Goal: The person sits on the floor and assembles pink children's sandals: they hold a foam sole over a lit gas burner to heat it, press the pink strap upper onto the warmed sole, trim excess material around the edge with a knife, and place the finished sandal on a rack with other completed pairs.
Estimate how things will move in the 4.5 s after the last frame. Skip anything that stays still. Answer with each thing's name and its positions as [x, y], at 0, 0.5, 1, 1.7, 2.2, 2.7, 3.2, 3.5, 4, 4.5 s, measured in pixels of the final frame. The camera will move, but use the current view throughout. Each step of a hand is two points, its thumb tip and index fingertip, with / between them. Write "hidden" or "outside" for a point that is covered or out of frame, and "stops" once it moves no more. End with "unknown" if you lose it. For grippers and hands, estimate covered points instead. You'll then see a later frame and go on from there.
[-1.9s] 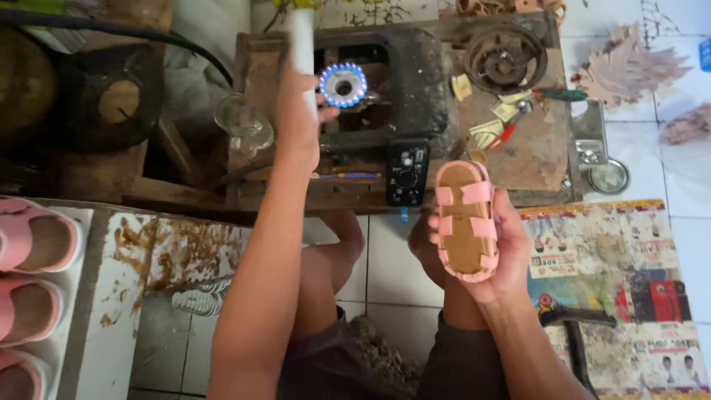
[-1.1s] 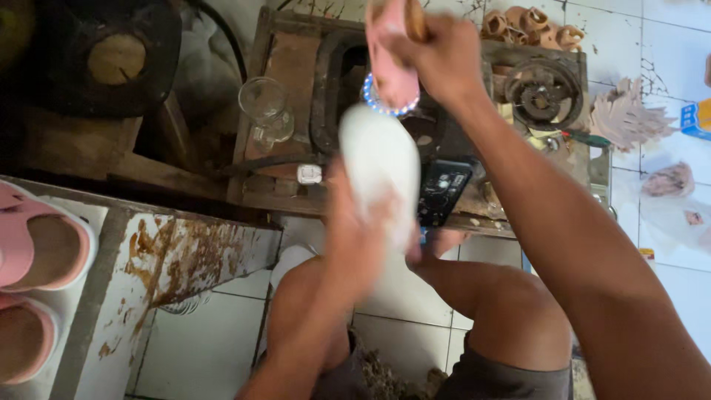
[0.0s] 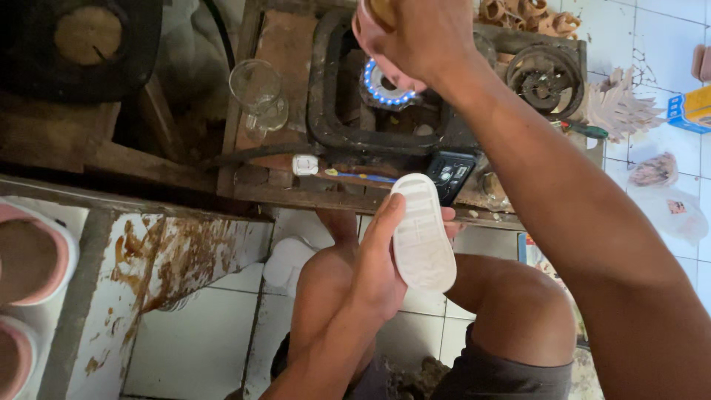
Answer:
white foam sole: [422, 233] [380, 232] [435, 359] [432, 353] outside outside outside outside outside outside
pink sandal upper on wooden last: [383, 42] [497, 206] [493, 369] [466, 395] outside outside outside outside outside outside
left hand: [394, 198]/[427, 194] [339, 200]/[383, 181] [405, 345]/[425, 286] [419, 376]/[439, 322] outside/[423, 390] outside outside outside outside outside/[407, 383]
right hand: [372, 41]/[389, 22] [556, 181]/[485, 163] [485, 396]/[514, 323] outside/[494, 358] outside outside outside outside outside outside

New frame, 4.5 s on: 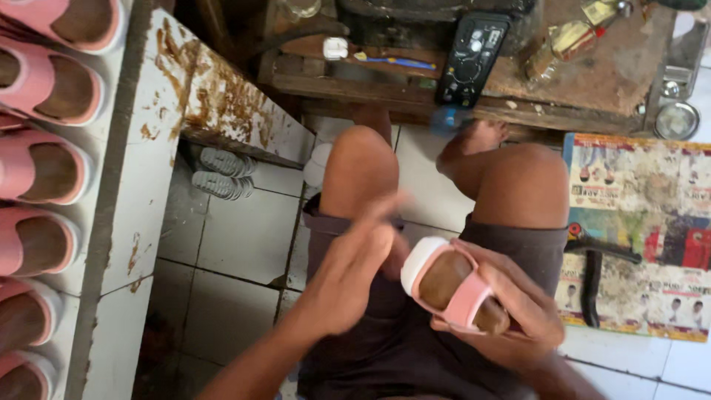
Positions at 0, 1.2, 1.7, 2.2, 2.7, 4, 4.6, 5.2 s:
white foam sole: [418, 260] [442, 303] [436, 312] [455, 295] [489, 198] [461, 255] [466, 275] [480, 293]
pink sandal upper on wooden last: [458, 291] [444, 351] [439, 358] [437, 335] [486, 172] [429, 273] [441, 304] [447, 307]
left hand: [384, 236]/[412, 205] [415, 311]/[437, 313] [411, 317]/[434, 318] [440, 324]/[446, 267] [490, 213]/[507, 145] [417, 247]/[442, 203] [445, 315]/[457, 256] [451, 312]/[463, 255]
right hand: [431, 317]/[475, 257] [455, 356]/[469, 312] [447, 357]/[462, 317] [451, 379]/[431, 311] [499, 220]/[543, 181] [452, 325]/[474, 255] [479, 297]/[481, 258] [496, 288]/[490, 262]

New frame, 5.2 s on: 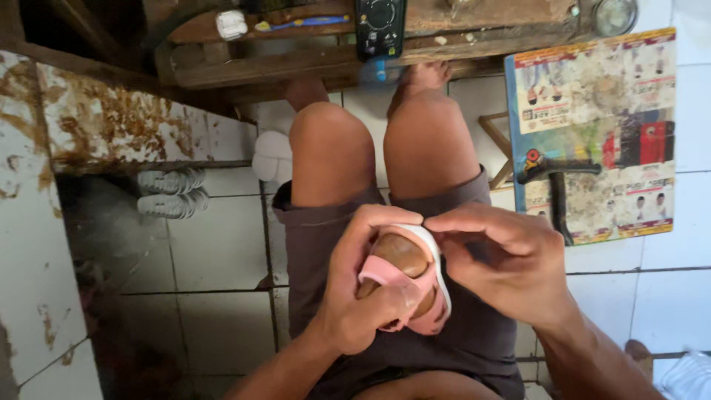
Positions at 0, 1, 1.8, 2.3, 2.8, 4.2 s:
white foam sole: [433, 256] [440, 229] [424, 223] [428, 228] [431, 224] [433, 224]
pink sandal upper on wooden last: [402, 280] [407, 245] [396, 236] [397, 236] [401, 234] [423, 248]
black T-shaped cobbler's hammer: [558, 183] [557, 207] [519, 218] [528, 249] [536, 296] [539, 191]
left hand: [406, 285]/[409, 219] [411, 257]/[407, 181] [388, 224]/[407, 188] [381, 221]/[409, 183] [385, 219]/[407, 176] [443, 277]/[426, 230]
right hand: [455, 243]/[440, 218] [529, 181]/[535, 162] [467, 235]/[445, 215] [483, 270]/[455, 254] [485, 291]/[466, 265] [496, 225]/[459, 217]

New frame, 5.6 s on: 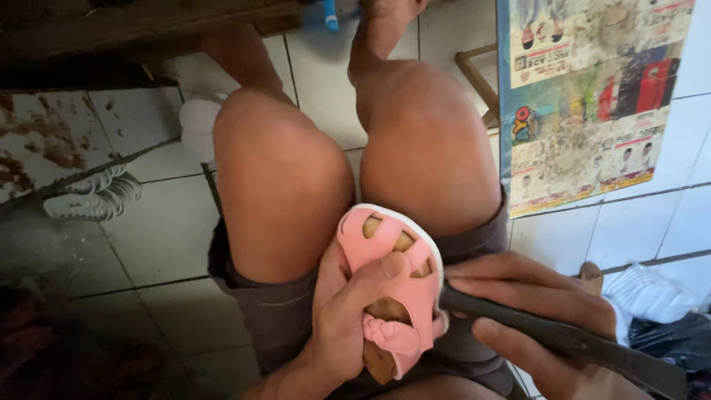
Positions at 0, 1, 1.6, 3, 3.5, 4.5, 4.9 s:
white foam sole: [424, 239] [418, 233] [414, 226] [405, 241] [415, 255] [416, 379] [390, 183]
pink sandal upper on wooden last: [391, 287] [380, 279] [380, 279] [399, 274] [415, 288] [306, 367] [341, 223]
black T-shaped cobbler's hammer: [561, 337] [552, 355] [560, 309] [583, 233] [584, 236] [581, 242] [559, 332]
left hand: [393, 265]/[405, 238] [387, 262]/[390, 235] [387, 260]/[389, 226] [434, 307]/[410, 259] [444, 315]/[414, 265] outside/[182, 157] [348, 216]/[331, 179]
right hand: [491, 327]/[468, 284] [472, 331]/[461, 289] [481, 305]/[459, 266] [508, 277]/[462, 248] [508, 282]/[462, 259] [569, 237]/[498, 203] [518, 334]/[477, 264]

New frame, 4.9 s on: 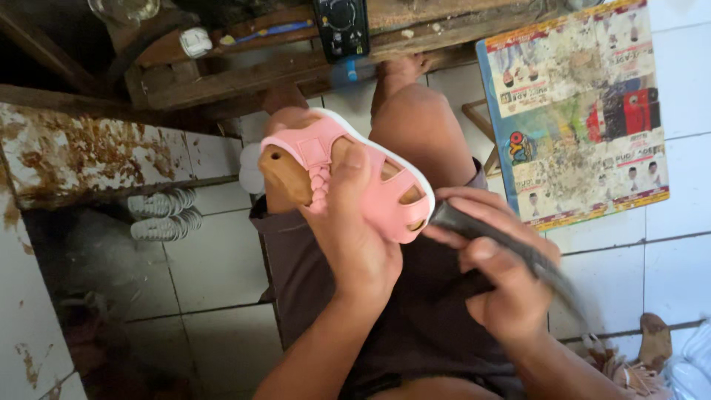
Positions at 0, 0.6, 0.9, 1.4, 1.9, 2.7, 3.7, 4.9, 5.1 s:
white foam sole: [378, 147] [373, 169] [380, 171] [412, 189] [387, 195] [389, 183] [388, 188] [437, 188] [457, 231]
pink sandal upper on wooden last: [347, 176] [327, 207] [328, 221] [369, 206] [360, 213] [358, 209] [363, 217] [443, 234] [458, 275]
black T-shaped cobbler's hammer: [511, 251] [567, 287] [569, 284] [565, 240] [518, 243] [492, 190] [495, 204] [547, 175] [547, 175]
left hand: [349, 163]/[341, 150] [390, 223]/[242, 158] [394, 286]/[331, 155] [397, 252]/[343, 140] [364, 219]/[346, 162] [356, 213]/[368, 158] [384, 241]/[388, 180] [486, 295]/[445, 160] [486, 332]/[476, 224]
right hand: [476, 248]/[449, 213] [486, 287]/[456, 241] [495, 289]/[464, 245] [495, 261]/[461, 235] [456, 254]/[439, 229] [441, 212]/[416, 189] [436, 225]/[415, 200] [442, 281]/[470, 216] [462, 340]/[473, 181]

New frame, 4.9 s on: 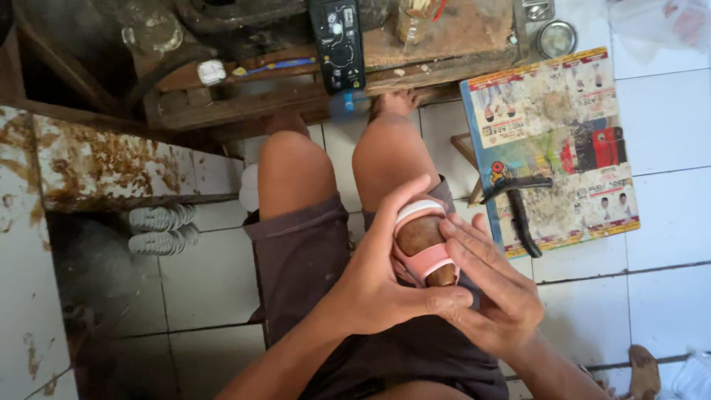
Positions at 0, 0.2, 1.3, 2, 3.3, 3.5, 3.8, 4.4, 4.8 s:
white foam sole: [420, 208] [437, 246] [457, 158] [465, 176] [427, 219] [418, 224] [420, 237] [419, 237] hidden
pink sandal upper on wooden last: [424, 249] [437, 286] [462, 103] [465, 132] [433, 261] [422, 266] [422, 279] [420, 279] [483, 220]
left hand: [459, 302]/[427, 184] [461, 337]/[453, 240] [468, 179]/[460, 124] [466, 200]/[459, 136] [439, 275]/[395, 230] [426, 259]/[388, 235] [422, 269]/[389, 248] [419, 268]/[395, 251] [431, 271]/[384, 177]
right hand: [425, 295]/[447, 233] [439, 345]/[453, 203] [493, 168]/[525, 60] [475, 189]/[482, 120] [427, 293]/[476, 262] [422, 302]/[464, 268] [427, 314]/[468, 277] [426, 317]/[463, 283] [496, 252]/[530, 229]

